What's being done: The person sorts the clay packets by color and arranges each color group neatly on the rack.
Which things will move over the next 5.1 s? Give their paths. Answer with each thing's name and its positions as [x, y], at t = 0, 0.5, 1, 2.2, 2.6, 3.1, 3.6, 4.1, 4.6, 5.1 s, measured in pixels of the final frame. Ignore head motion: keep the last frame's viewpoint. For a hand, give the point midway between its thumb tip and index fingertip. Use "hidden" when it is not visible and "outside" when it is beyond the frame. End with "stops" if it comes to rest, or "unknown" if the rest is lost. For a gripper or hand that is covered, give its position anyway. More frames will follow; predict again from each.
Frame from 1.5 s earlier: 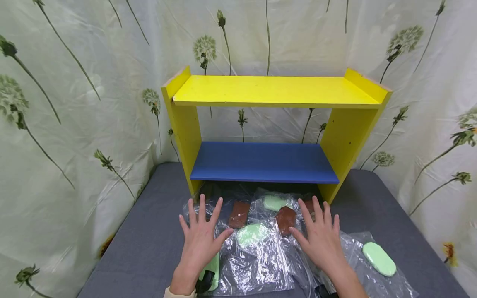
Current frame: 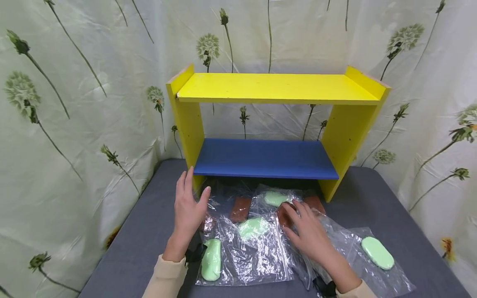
brown clay in clear plastic bag: [284, 215] [284, 215] [279, 217] [285, 219] [284, 213] [282, 194] [294, 171] [298, 134] [352, 50] [301, 72]
left hand: [196, 179] [186, 165] [187, 158] stops
right hand: [281, 218] [273, 219] [274, 219] [280, 223] [280, 213] [284, 200] [302, 175] [313, 134] [366, 61] unknown

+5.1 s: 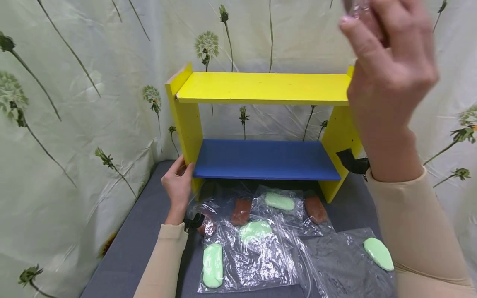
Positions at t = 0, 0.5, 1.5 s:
brown clay in clear plastic bag: [309, 73] [276, 85] [189, 85]

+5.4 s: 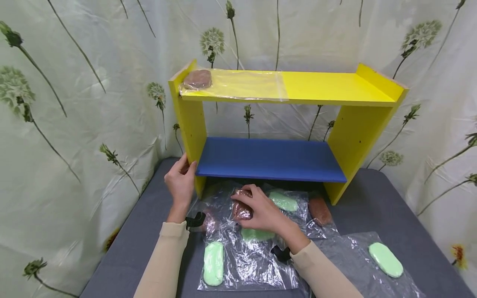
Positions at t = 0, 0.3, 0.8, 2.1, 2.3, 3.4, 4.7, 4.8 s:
brown clay in clear plastic bag: [242, 204] [243, 199] [261, 174] [346, 82] [355, 86] [358, 82] [364, 83] [364, 83]
right hand: [233, 211] [235, 205] [252, 187] [337, 81] [349, 82] [351, 86] [319, 186] [318, 190]

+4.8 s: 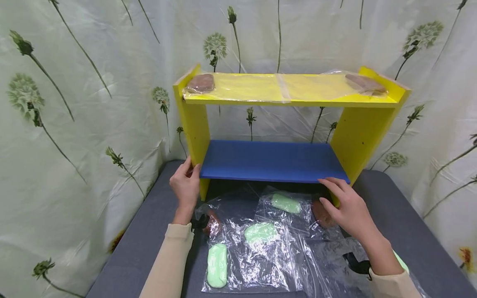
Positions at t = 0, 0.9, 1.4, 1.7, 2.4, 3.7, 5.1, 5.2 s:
brown clay in clear plastic bag: [322, 213] [323, 212] [324, 211] [323, 209] [325, 201] [327, 180] [355, 102] [371, 82]
right hand: [321, 191] [328, 211] [320, 213] [319, 216] [326, 202] [336, 182] [372, 104] [387, 87]

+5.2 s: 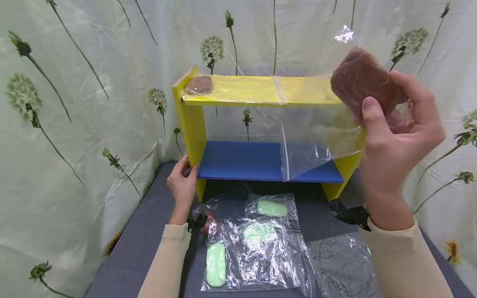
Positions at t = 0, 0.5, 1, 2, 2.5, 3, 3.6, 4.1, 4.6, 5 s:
brown clay in clear plastic bag: [365, 84] [450, 27] [366, 20] [241, 79] [239, 85] [243, 84] stops
right hand: [379, 89] [465, 30] [377, 14] [245, 75] [241, 90] [279, 82] [300, 81] [306, 66] [303, 82] [291, 102]

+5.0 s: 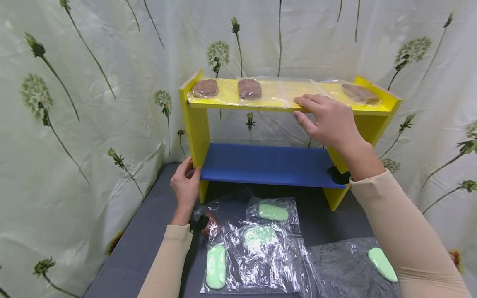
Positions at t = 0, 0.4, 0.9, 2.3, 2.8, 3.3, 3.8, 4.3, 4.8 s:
brown clay in clear plastic bag: [211, 226] [211, 226] [211, 226] [211, 226] [210, 223] [215, 219] [225, 212] [232, 207] [236, 197]
right hand: [295, 106] [295, 110] [296, 125] [217, 207] [206, 218] [208, 221] [220, 215] [225, 213] [231, 196]

